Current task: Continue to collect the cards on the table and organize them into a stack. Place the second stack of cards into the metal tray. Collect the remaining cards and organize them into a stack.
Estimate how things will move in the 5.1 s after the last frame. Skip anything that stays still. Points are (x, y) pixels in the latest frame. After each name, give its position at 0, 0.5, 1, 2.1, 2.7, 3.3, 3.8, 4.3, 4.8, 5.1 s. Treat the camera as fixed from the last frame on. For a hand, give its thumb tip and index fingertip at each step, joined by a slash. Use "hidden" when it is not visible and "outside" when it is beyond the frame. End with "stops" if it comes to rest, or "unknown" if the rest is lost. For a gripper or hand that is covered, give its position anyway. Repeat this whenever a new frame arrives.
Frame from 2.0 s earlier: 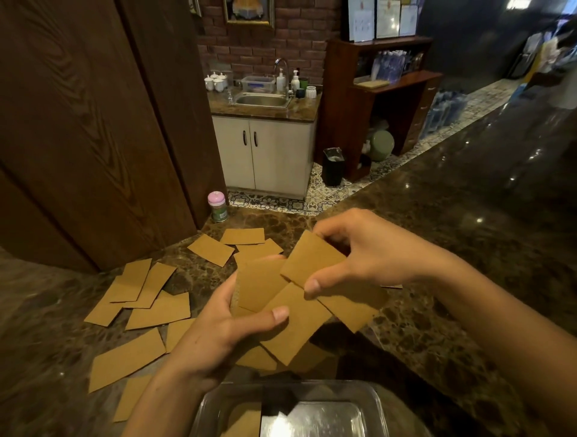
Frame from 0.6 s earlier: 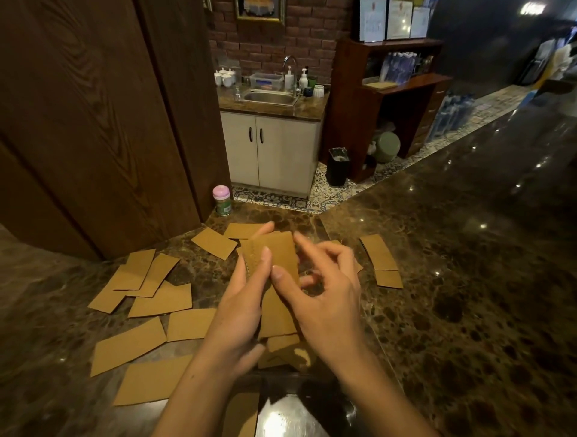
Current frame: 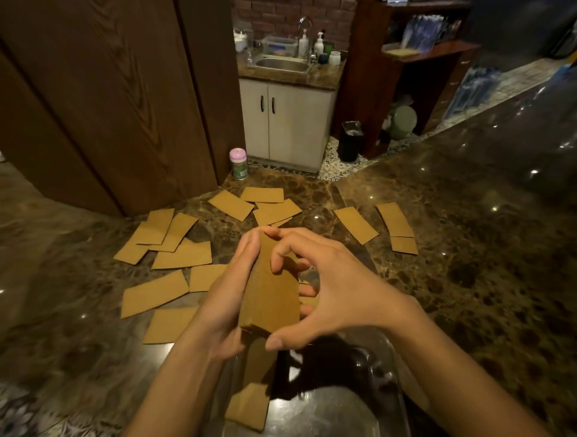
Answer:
stack of brown cardboard cards: (270, 288) (257, 329) (299, 371) (289, 379) (287, 374) (292, 346) stops
stack of brown cardboard cards: hidden hidden (289, 290) (289, 290) (289, 290) (291, 287) (283, 278) (290, 251) (273, 225) (274, 218)
left hand: (263, 232)/(288, 228) (259, 270)/(276, 267) (255, 323)/(258, 286) (264, 410)/(273, 369) (259, 370)/(268, 345) (192, 340)/(190, 304) (230, 292)/(234, 247) (260, 253)/(245, 238) (271, 202)/(292, 196) (282, 204)/(291, 194)
right hand: (267, 338)/(271, 267) (258, 398)/(259, 308) outside/(298, 353) (280, 436)/(281, 366) (266, 394)/(281, 351) (303, 315)/(307, 285) (272, 297)/(303, 255) (278, 240)/(288, 230) (274, 200)/(279, 187) (279, 234)/(286, 201)

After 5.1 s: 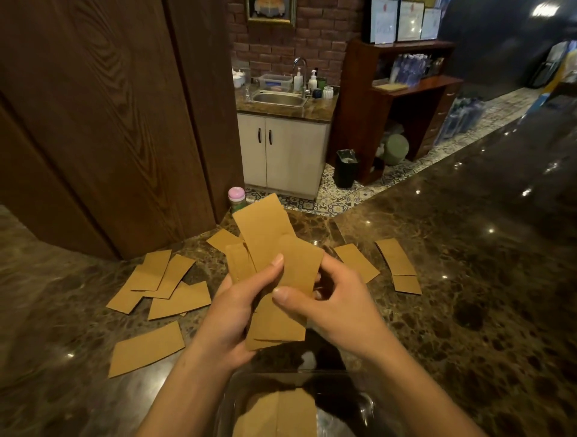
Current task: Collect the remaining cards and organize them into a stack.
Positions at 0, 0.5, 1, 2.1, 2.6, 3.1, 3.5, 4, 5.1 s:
stack of brown cardboard cards: (275, 275) (285, 275) (293, 289) (294, 297) (299, 287) (302, 291) (272, 312) (276, 290) (308, 291)
left hand: (283, 263)/(292, 249) (297, 289)/(289, 265) (293, 286)/(293, 280) (302, 306)/(289, 278) (297, 291)/(288, 264) (298, 296)/(289, 272) (273, 273)/(290, 277) (283, 294)/(271, 265) (288, 272)/(293, 255)
right hand: (280, 293)/(286, 255) (326, 247)/(344, 217) (318, 318)/(320, 300) (330, 309)/(315, 293) (333, 273)/(330, 255) (324, 267)/(323, 249) (323, 293)/(316, 269) (345, 303)/(341, 267) (317, 284)/(315, 266)

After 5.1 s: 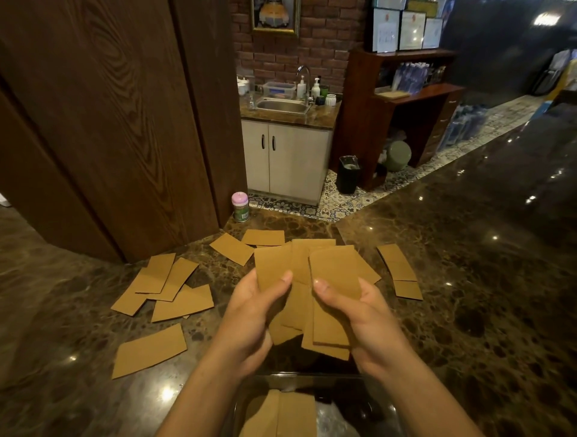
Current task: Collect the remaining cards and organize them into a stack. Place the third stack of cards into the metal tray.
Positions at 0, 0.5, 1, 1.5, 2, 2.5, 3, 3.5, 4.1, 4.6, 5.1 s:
stack of brown cardboard cards: (308, 293) (332, 289) (331, 299) (340, 279) (329, 293) (311, 282) (321, 295) (312, 317) (310, 333) (297, 358) outside
left hand: (289, 274)/(294, 258) (285, 265)/(290, 250) (314, 310)/(309, 309) (303, 297)/(294, 274) (298, 263)/(309, 241) (322, 261)/(328, 234) (310, 250)/(331, 230) (318, 272)/(329, 258) (331, 311)/(332, 274) (257, 335)/(278, 279) outside
right hand: (318, 286)/(316, 269) (343, 274)/(336, 258) (338, 282)/(316, 273) (344, 263)/(344, 252) (325, 282)/(319, 264) (315, 278)/(324, 218) (312, 359)/(329, 286) (314, 378)/(319, 301) (313, 397)/(312, 307) (293, 423)/(300, 330) outside/(292, 423)

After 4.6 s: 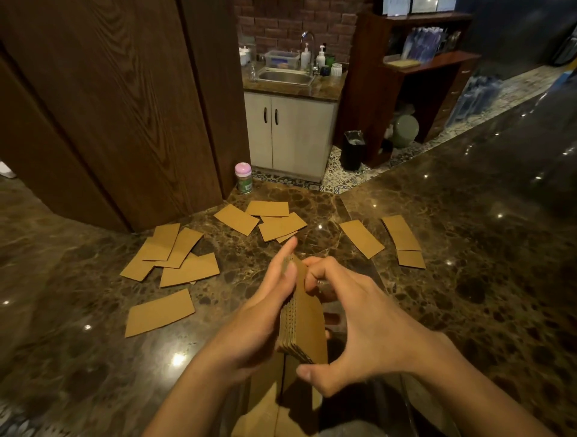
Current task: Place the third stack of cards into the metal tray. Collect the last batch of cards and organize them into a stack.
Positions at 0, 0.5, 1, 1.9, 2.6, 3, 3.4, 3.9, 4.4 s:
stack of brown cardboard cards: (303, 313) (308, 409) (296, 396) (296, 354) stops
stack of brown cardboard cards: hidden hidden hidden hidden (343, 233) (277, 215) (282, 227) (310, 230) (300, 235)
brown cardboard card: (191, 269) (191, 269) (191, 269) (191, 269) (191, 269) (191, 269) (221, 276) (230, 287) (230, 287)
left hand: (265, 285)/(284, 240) outside/(275, 408) outside/(274, 426) (232, 330)/(229, 289) (184, 289)/(168, 283) (198, 244)/(152, 228) (233, 257)/(204, 235) (240, 260)/(245, 233) (261, 219)/(272, 206)
right hand: (298, 370)/(306, 287) outside/(296, 376) (294, 434)/(289, 379) (296, 337)/(300, 304) (325, 237)/(343, 221) (261, 219)/(279, 194) (260, 235)/(283, 219) (292, 214)/(298, 230) (319, 216)/(303, 221)

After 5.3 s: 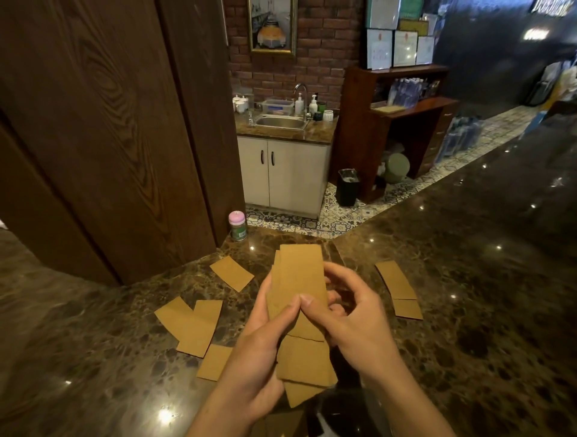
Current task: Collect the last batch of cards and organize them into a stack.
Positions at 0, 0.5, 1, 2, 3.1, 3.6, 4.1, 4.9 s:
stack of brown cardboard cards: (300, 315) (303, 325) (302, 318) (312, 320) (308, 277) (320, 302) (336, 300) (315, 312)
left hand: (304, 300)/(292, 263) (295, 307)/(294, 271) (307, 310)/(292, 268) (293, 302)/(300, 286) (285, 296)/(274, 280) (299, 307)/(295, 293) (274, 286)/(284, 274) (318, 313)/(305, 276)
right hand: (301, 297)/(314, 267) (349, 314)/(325, 311) (301, 343)/(325, 261) (316, 309)/(312, 288) (321, 265)/(317, 253) (335, 284)/(328, 268) (351, 282)/(338, 262) (320, 303)/(314, 283)

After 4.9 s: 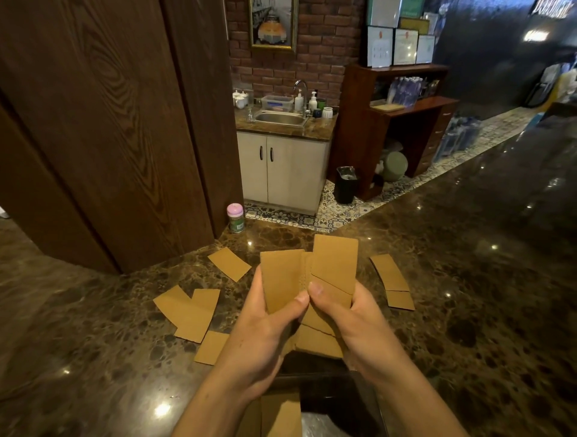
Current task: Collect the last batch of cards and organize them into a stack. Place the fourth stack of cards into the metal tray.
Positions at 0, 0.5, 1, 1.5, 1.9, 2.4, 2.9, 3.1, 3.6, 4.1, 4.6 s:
stack of brown cardboard cards: (309, 296) (338, 296) (340, 305) (297, 309) (301, 305) (308, 325) (299, 341) (299, 356) outside outside outside
left hand: (312, 296)/(301, 262) (232, 245)/(289, 263) (257, 244)/(314, 244) (319, 268)/(312, 229) (334, 275)/(331, 245) (330, 307)/(324, 251) (325, 325)/(319, 261) (320, 338)/(313, 268) outside outside outside
right hand: (314, 286)/(309, 269) (339, 282)/(329, 271) (346, 284)/(330, 267) (308, 296)/(309, 246) (284, 377)/(296, 288) (303, 405)/(308, 306) (301, 418)/(302, 311) (299, 428)/(302, 329) outside/(325, 415) outside/(307, 411) outside/(312, 416)

